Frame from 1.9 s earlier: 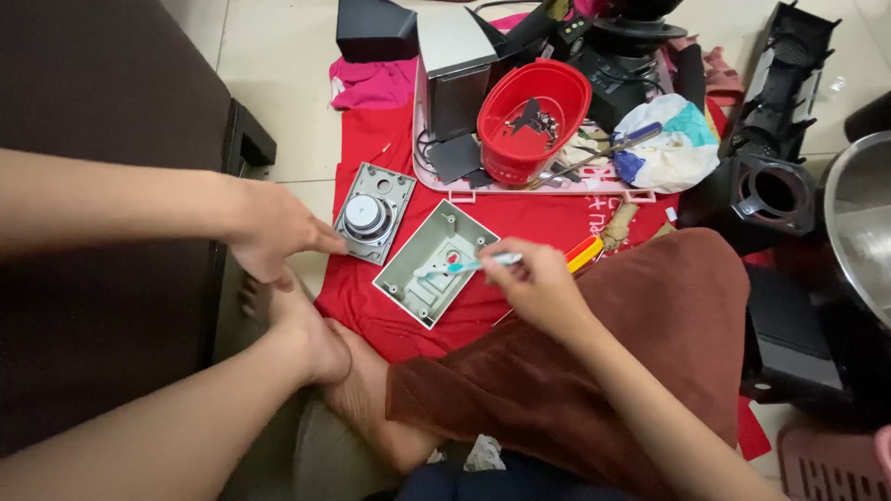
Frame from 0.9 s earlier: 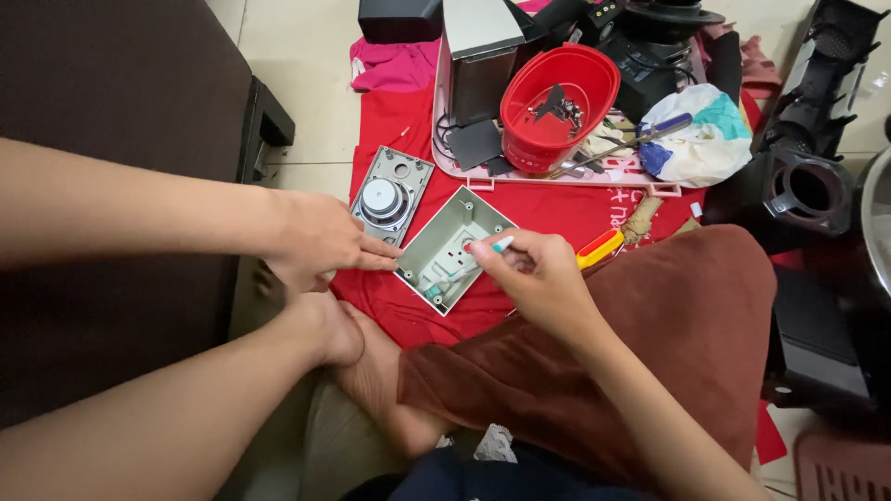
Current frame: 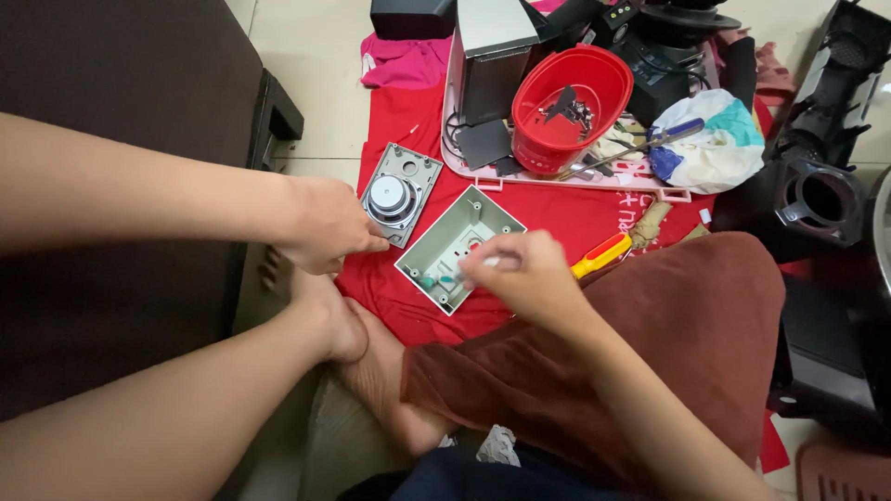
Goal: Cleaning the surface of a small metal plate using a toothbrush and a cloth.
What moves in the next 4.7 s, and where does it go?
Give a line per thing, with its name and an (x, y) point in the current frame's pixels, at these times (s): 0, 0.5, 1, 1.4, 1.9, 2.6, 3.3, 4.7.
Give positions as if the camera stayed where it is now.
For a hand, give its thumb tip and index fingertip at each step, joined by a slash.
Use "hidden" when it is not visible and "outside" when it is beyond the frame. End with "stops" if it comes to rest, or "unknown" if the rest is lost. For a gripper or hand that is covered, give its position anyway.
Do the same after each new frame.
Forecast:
white and teal toothbrush: (454, 273) (449, 277) (447, 279) (449, 274) (450, 271) (452, 255) (460, 256) (451, 276)
left hand: (353, 349)/(401, 323) (327, 265)/(373, 252) (287, 255)/(334, 272) (317, 230)/(337, 265) (323, 235)/(337, 268) (339, 260)/(375, 242) (343, 255)/(381, 240) (347, 251)/(384, 237)
right hand: (470, 268)/(465, 264) (463, 274)/(459, 269) (458, 276)/(455, 271) (465, 265)/(458, 264) (463, 258)/(455, 258) (466, 242)/(461, 242) (477, 239)/(472, 240) (462, 267)/(458, 266)

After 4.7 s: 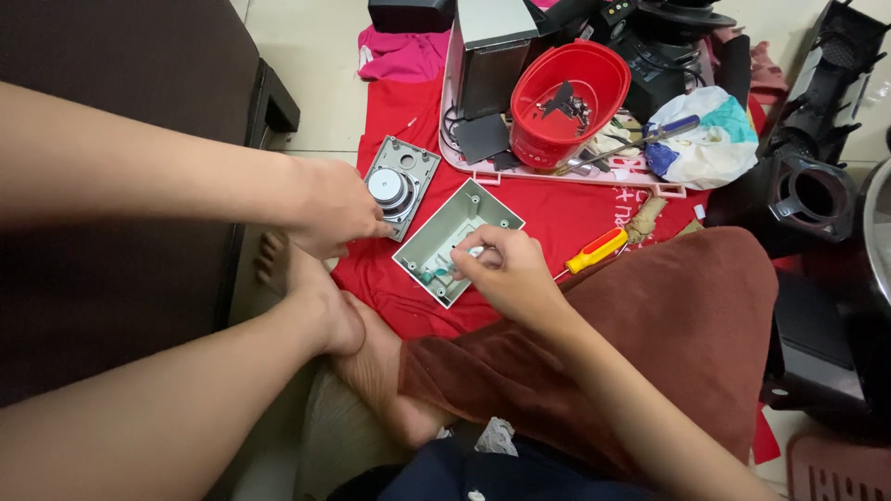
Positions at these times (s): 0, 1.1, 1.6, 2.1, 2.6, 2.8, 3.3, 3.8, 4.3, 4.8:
white and teal toothbrush: (448, 269) (479, 223) (458, 241) (444, 280) (451, 271) (449, 276) (448, 277) (449, 270) (448, 253) (481, 237)
right hand: (459, 260)/(455, 258) (505, 204)/(493, 204) (467, 237)/(460, 233) (446, 265)/(440, 265) (457, 246)/(451, 254) (453, 254)/(445, 262) (452, 258)/(445, 258) (456, 249)/(446, 253) (457, 232)/(445, 235) (488, 228)/(478, 227)

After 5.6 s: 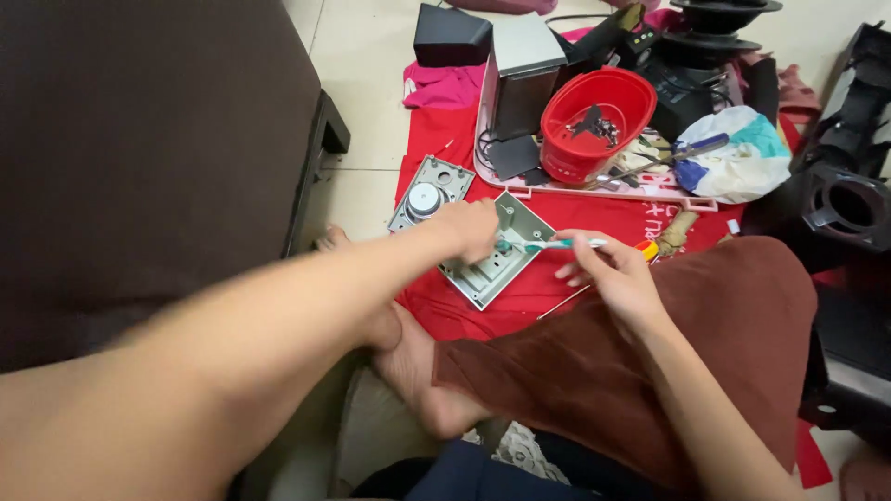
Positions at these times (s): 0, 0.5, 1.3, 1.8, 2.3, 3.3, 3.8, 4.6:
white and teal toothbrush: (551, 245) (536, 265) (534, 275) (533, 282) (531, 286) (554, 313) stops
left hand: (492, 239)/(479, 218) (471, 250)/(462, 241) (530, 266)/(470, 239) (527, 264)/(472, 237) (523, 264)/(470, 239) (529, 267)/(475, 238) stops
right hand: (578, 237)/(561, 233) (576, 251)/(559, 255) (535, 287)/(525, 272) (539, 287)/(534, 267) (540, 292)/(534, 272) (542, 297)/(526, 277) (534, 295)/(523, 275) (533, 292)/(523, 273)

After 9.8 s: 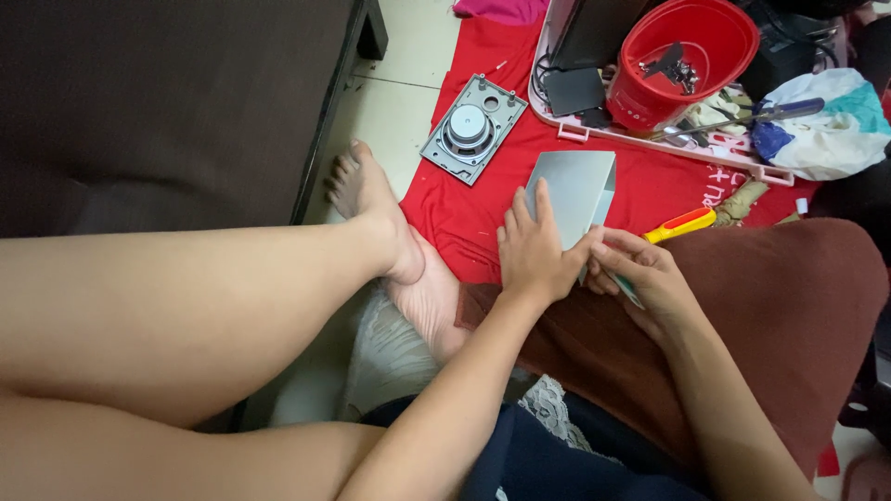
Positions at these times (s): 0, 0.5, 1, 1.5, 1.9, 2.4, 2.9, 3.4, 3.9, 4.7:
right hand: (596, 246)/(587, 230) (604, 240)/(601, 216) (593, 250)/(589, 229) (603, 244)/(602, 217) (595, 249)/(591, 225) (602, 244)/(600, 217) (592, 249)/(591, 225) (586, 249)/(586, 232) (590, 246)/(586, 230) (608, 236)/(604, 214)

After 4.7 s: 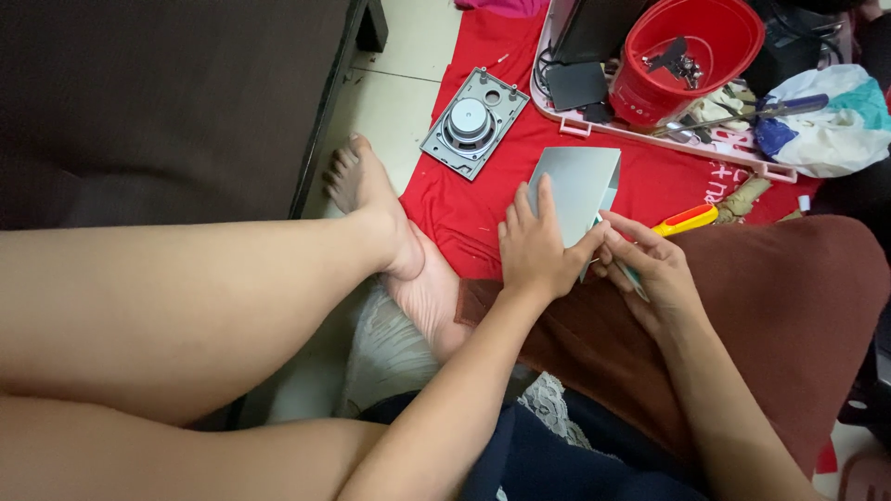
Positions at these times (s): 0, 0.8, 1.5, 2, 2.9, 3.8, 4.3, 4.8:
right hand: (608, 233)/(605, 211) (605, 231)/(602, 220) (604, 227)/(591, 226) (606, 226)/(591, 232) (605, 225)/(591, 237) (605, 224)/(591, 240) (605, 224)/(591, 238) (606, 225)/(593, 230)

